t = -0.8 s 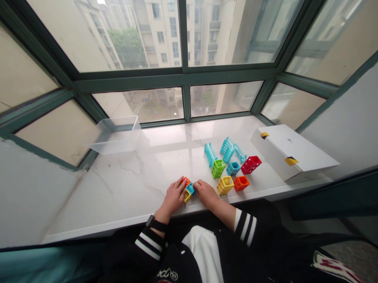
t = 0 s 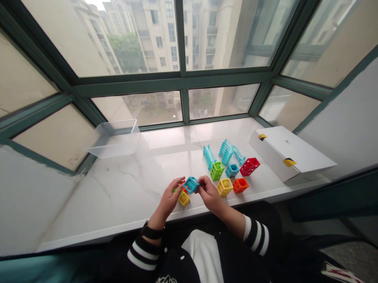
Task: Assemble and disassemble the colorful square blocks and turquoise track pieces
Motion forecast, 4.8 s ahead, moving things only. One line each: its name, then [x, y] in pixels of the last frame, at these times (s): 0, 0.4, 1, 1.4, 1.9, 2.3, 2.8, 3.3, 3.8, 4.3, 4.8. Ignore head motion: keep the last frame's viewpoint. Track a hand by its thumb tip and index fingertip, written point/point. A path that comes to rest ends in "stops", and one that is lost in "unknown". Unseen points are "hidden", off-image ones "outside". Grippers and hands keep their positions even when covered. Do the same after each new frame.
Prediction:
blue square block: [191, 185] [196, 191] [205, 181] [217, 181] [253, 164] [236, 164] stops
left hand: [183, 187]/[185, 178] [196, 198]/[196, 183] [203, 191]/[200, 178] [204, 190]/[201, 175] [190, 187]/[185, 178] [190, 188]/[187, 179] [190, 188]/[187, 179] [190, 188]/[187, 179] [190, 188]/[187, 179] [191, 189]/[187, 179] [175, 188]/[175, 182]
right hand: [198, 186]/[198, 185] [201, 187]/[199, 181] [206, 187]/[207, 173] [214, 188]/[218, 167] [247, 168]/[256, 156] [234, 168]/[236, 156] [233, 171]/[234, 158] [232, 171]/[234, 158] [232, 171]/[234, 158] [236, 168]/[238, 155] [191, 198]/[184, 187]

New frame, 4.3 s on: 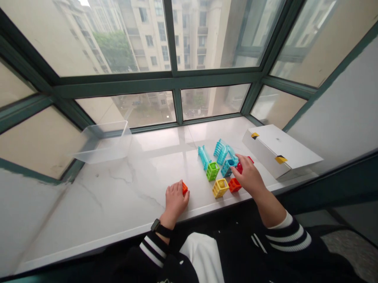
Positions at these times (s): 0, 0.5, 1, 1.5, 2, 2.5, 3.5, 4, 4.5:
orange square block: [184, 189] [182, 190] [183, 188] [179, 188] [179, 187] [178, 187] [170, 179] [176, 180] [191, 183]
yellow square block: [181, 203] [181, 203] [182, 200] [185, 197] [187, 196] stops
left hand: [187, 191]/[183, 181] [170, 191]/[170, 185] [176, 193]/[176, 190] [175, 191]/[175, 188] [176, 186]/[175, 182] [175, 186]/[176, 185] [168, 181]/[164, 181] [174, 182]/[170, 179] [192, 191]/[186, 179]
right hand: [231, 168]/[233, 155] [187, 201]/[180, 190] [187, 204]/[183, 187] [187, 205]/[184, 190] [192, 202]/[181, 194] [187, 201]/[180, 197] [188, 200]/[181, 197] [186, 197]/[184, 182] [187, 193]/[190, 172]

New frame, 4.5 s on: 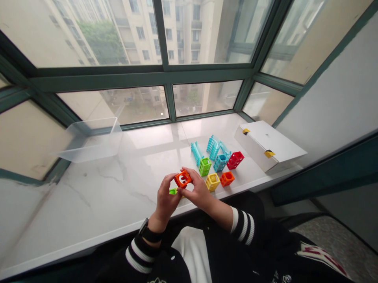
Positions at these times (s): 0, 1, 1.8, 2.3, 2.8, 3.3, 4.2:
orange square block: [183, 179] [234, 172] [231, 175] stops
green square block: [173, 192] hidden hidden hidden [170, 196] [173, 194] [160, 188]
left hand: [184, 187]/[177, 175] [185, 193]/[182, 186] [185, 193]/[182, 185] [185, 195]/[182, 183] [173, 200]/[173, 188] [174, 199]/[172, 190] [159, 186]/[156, 184]
right hand: [178, 189]/[181, 168] [230, 175]/[234, 164] [225, 180]/[228, 171] [225, 181]/[231, 169] [219, 189]/[217, 179] [182, 197]/[176, 188] [181, 195]/[178, 181]

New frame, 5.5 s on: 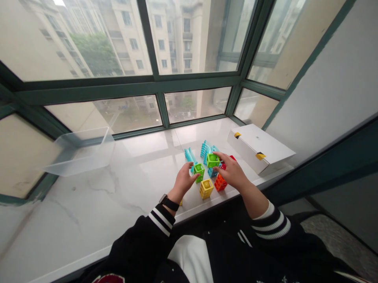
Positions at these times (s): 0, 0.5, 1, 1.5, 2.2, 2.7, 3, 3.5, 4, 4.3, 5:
green square block: [213, 160] [205, 162] [199, 166] stops
yellow square block: [181, 203] [181, 203] [181, 203] [181, 203] [181, 203] [181, 203] [181, 203] [175, 198] [169, 199] [173, 199] [175, 199]
left hand: [198, 174]/[195, 164] [199, 175]/[197, 167] [199, 175]/[196, 168] [199, 175]/[197, 167] [199, 175]/[197, 167] [169, 177]/[168, 174] [171, 199]/[169, 192] [175, 203]/[172, 194] [169, 200]/[169, 192] [172, 202]/[173, 195] [176, 206]/[175, 195]
right hand: [215, 167]/[212, 153] [207, 168]/[203, 157] [203, 170]/[198, 159] [203, 170]/[197, 159] [203, 171]/[197, 159] [203, 170]/[197, 159] [203, 170]/[197, 159] [192, 179]/[185, 169] [177, 198]/[176, 193] [178, 202]/[180, 200] [178, 204]/[179, 192]

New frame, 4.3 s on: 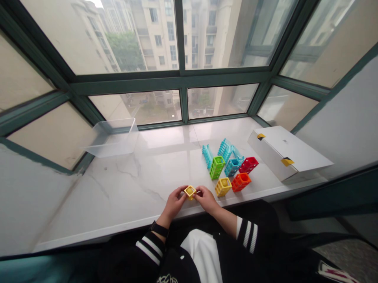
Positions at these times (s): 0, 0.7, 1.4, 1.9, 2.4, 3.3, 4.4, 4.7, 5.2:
yellow square block: [190, 191] [192, 192] [192, 190] [218, 174] [239, 169] [231, 179] [225, 181] stops
left hand: [187, 194]/[188, 187] [190, 198]/[190, 188] [191, 197]/[189, 188] [190, 196]/[189, 188] [189, 196]/[189, 189] [223, 192]/[220, 183] stops
right hand: [193, 194]/[194, 193] [193, 197]/[194, 186] [193, 197]/[191, 187] [215, 183]/[224, 162] [238, 178]/[241, 160] [231, 184]/[230, 172] [229, 187]/[223, 174] stops

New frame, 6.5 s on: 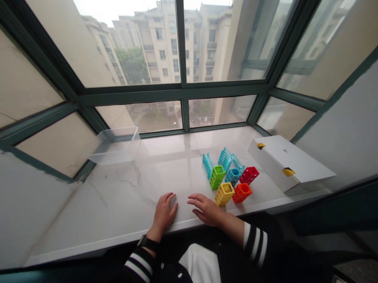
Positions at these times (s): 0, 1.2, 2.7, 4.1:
yellow square block: [227, 190] [227, 190] [227, 190] [186, 200]
stack of yellow square blocks: [222, 197] [222, 197] [222, 197] [178, 202]
left hand: [176, 203]/[176, 195] [188, 208]/[191, 201] [186, 208]/[190, 203] [178, 206]/[180, 196]
right hand: [193, 213]/[186, 205] [194, 215]/[188, 205] [227, 188]/[221, 176] [188, 203]/[184, 196]

